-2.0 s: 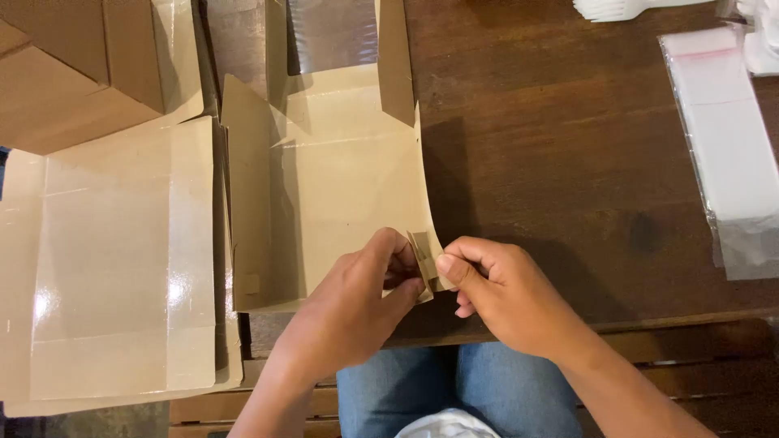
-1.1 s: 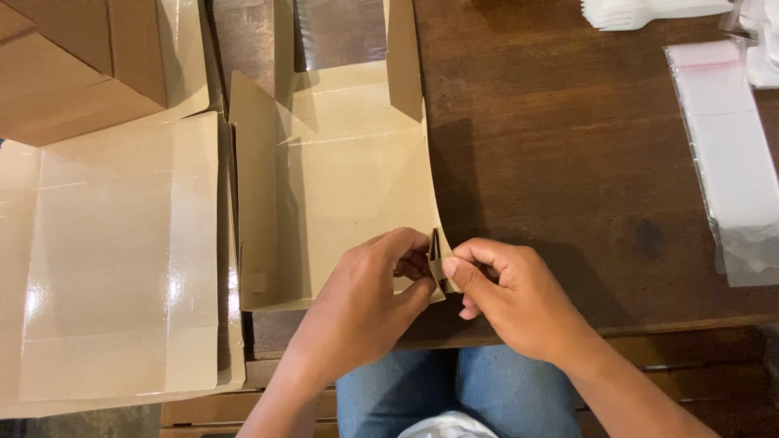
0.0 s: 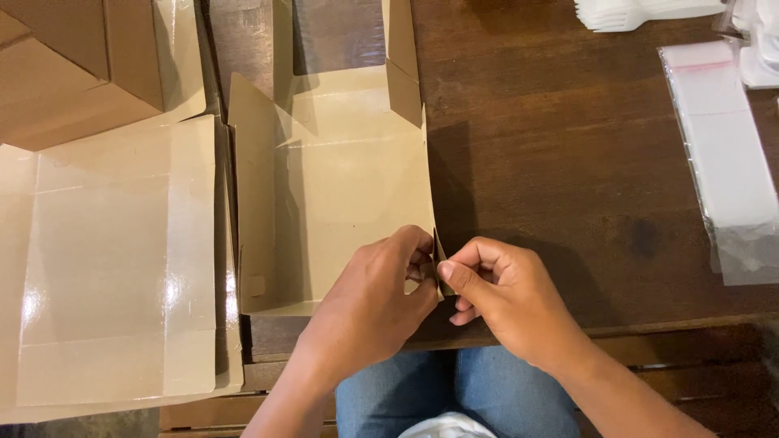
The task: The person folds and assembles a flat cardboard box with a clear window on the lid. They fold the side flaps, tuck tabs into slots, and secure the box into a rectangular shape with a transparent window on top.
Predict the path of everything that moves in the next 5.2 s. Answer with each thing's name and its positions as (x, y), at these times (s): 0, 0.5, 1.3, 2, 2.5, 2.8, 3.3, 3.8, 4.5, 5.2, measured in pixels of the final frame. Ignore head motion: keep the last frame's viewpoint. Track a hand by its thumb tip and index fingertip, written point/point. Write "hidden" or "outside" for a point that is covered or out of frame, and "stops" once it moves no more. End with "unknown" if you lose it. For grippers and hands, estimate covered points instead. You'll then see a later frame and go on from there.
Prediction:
left hand: (427, 279)/(422, 273) (423, 269)/(422, 275) (417, 265)/(416, 282) (411, 261)/(419, 272) (412, 265)/(422, 270) (400, 253)/(409, 264) (420, 266)/(421, 277) (432, 250)/(414, 290) (436, 254)/(418, 284) (449, 245)/(432, 289)
right hand: (441, 266)/(445, 287) (448, 276)/(443, 287) (454, 293)/(432, 286) (458, 300)/(435, 286) (455, 292)/(452, 263) (453, 279)/(440, 269) (446, 285)/(442, 268) (443, 289)/(436, 271) (471, 277)/(447, 257) (446, 327)/(449, 266)

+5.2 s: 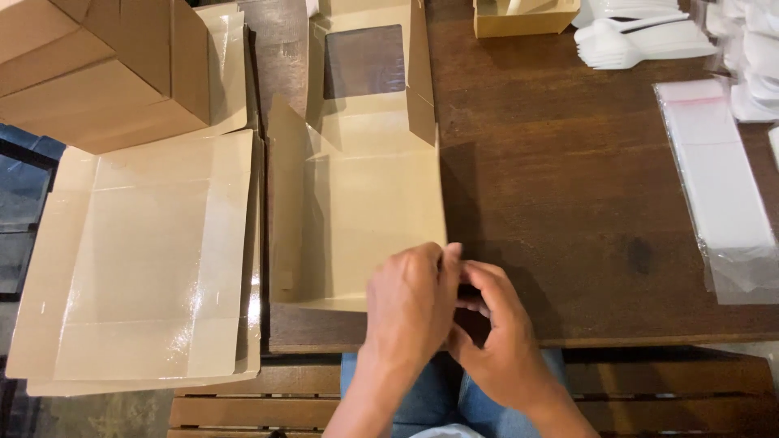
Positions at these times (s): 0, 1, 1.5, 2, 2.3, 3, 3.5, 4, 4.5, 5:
cardboard box with clear window lid: (363, 156) (406, 203) (438, 215) (375, 232) (379, 230) (389, 225) (382, 221) (389, 185) (401, 184) (439, 181)
left hand: (455, 247)/(438, 287) (254, 206)/(291, 150) (322, 182)/(322, 181) (254, 311)/(258, 297) (296, 319)/(295, 312) (354, 306)/(350, 301) (369, 306)/(387, 291) (409, 274)/(436, 269) (390, 287)/(418, 271) (412, 311)/(410, 268)
right hand: (449, 323)/(454, 266) (557, 265)/(576, 280) (628, 243)/(668, 267) (575, 164)/(589, 173) (514, 125)/(532, 133) (484, 298)/(473, 293) (474, 296)/(464, 293) (466, 289)/(469, 279) (455, 275)/(457, 281) (455, 281)/(453, 283)

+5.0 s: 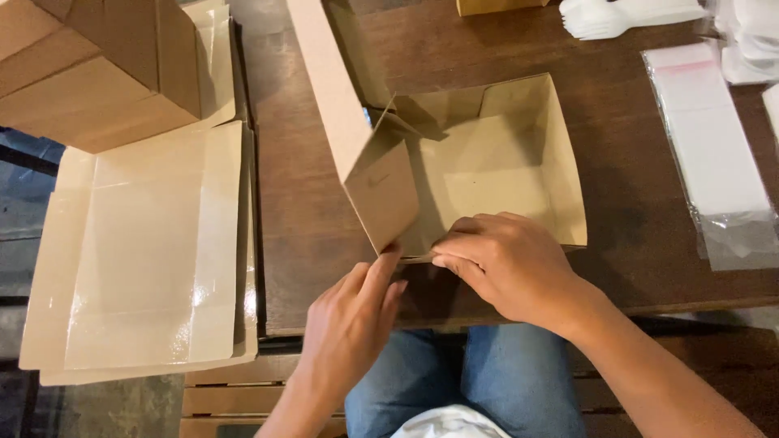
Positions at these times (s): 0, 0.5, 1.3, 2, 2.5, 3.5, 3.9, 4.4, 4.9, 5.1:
cardboard box with clear window lid: (420, 158) (385, 161) (388, 188) (386, 195) (394, 189) (406, 173) (415, 168) stops
left hand: (400, 289)/(395, 247) (391, 265)/(396, 257) (426, 301)/(425, 304) (425, 309)/(433, 305) (433, 304)/(436, 300) (436, 282)/(450, 272) (442, 278)/(452, 270) (443, 275)/(453, 281) stops
right hand: (439, 256)/(438, 259) (440, 259)/(432, 255) (454, 280)/(436, 303) (470, 278)/(448, 308) (467, 298)/(468, 315) (460, 301)/(468, 313) (468, 293)/(469, 303) (461, 289)/(472, 311) (456, 283)/(455, 288) (455, 274)/(449, 275)

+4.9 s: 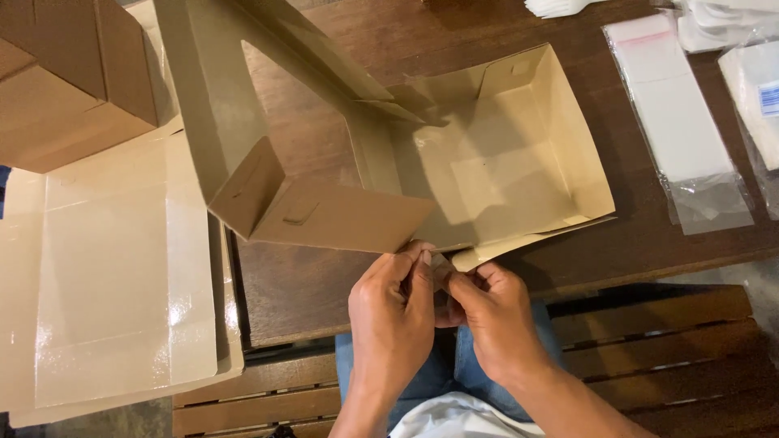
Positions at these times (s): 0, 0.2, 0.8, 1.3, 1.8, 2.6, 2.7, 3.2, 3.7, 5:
cardboard box with clear window lid: (387, 156) (389, 156) (420, 144) (419, 144) (446, 139) (422, 137) (431, 143) (443, 157) (445, 171) (337, 175)
left hand: (421, 260)/(432, 272) (424, 259)/(434, 273) (411, 276)/(421, 243) (419, 265)/(430, 241) (418, 274)/(429, 257) (426, 264)/(429, 241) (421, 260)/(422, 257) (388, 280)/(407, 267) (364, 295)/(398, 269) (288, 200)/(251, 206)
right hand: (441, 271)/(440, 276) (439, 263)/(433, 264) (441, 263)/(447, 272) (441, 257)/(447, 263) (439, 260)/(442, 246) (447, 259)/(432, 269) (460, 277)/(442, 263) (405, 265)/(433, 273) (453, 271)/(448, 273) (480, 259)/(474, 249)

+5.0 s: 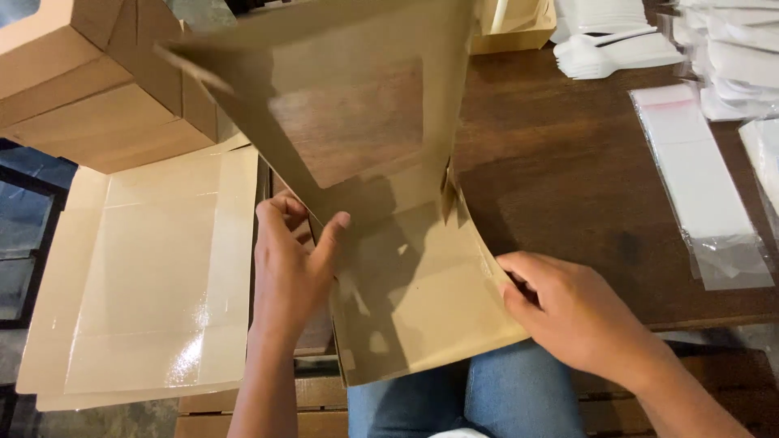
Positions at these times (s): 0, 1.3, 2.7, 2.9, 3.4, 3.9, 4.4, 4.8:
cardboard box with clear window lid: (383, 201) (375, 185) (381, 173) stops
left hand: (340, 218)/(305, 221) (462, 196)/(449, 203) (457, 209)/(454, 187) (470, 204)/(465, 187) (466, 185)/(465, 187) (461, 183)/(462, 196) (458, 184)/(462, 198) (451, 185)/(459, 199)
right hand: (508, 292)/(502, 282) (476, 219)/(478, 205) (448, 174)/(472, 159) (476, 155)/(496, 188) (470, 152)/(488, 184) (495, 152)/(472, 162) (482, 200)/(481, 197) (495, 202)/(483, 211)

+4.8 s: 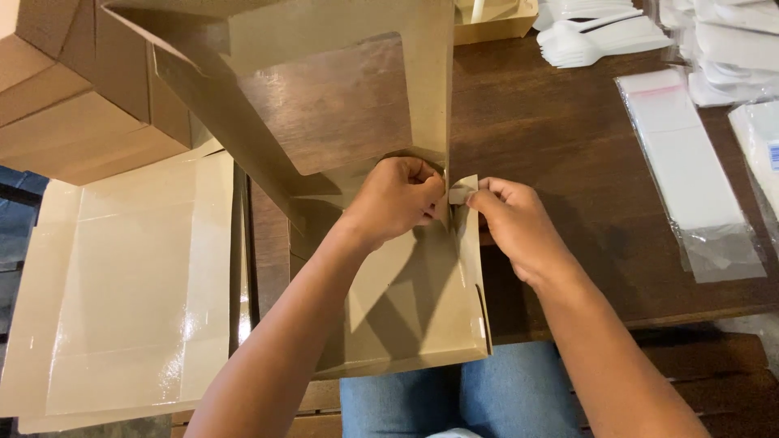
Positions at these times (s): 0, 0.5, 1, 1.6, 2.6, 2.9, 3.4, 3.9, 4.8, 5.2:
cardboard box with clear window lid: (353, 180) (352, 182) (355, 178) (363, 183) (366, 187) stops
left hand: (431, 187)/(440, 201) (436, 190)/(441, 202) (435, 187)/(443, 188) (447, 193)/(452, 192) (453, 201)/(463, 208) (449, 200)/(463, 206) (443, 199)/(456, 210) (449, 204)/(456, 213) (460, 204)/(455, 209) (453, 190)/(437, 213)
right hand: (478, 202)/(466, 212) (466, 195)/(459, 204) (476, 188)/(467, 211) (472, 177)/(468, 209) (464, 188)/(456, 200) (465, 184)/(459, 202) (455, 185)/(454, 199) (466, 194)/(463, 187) (469, 211)/(452, 205) (469, 223)/(447, 212)

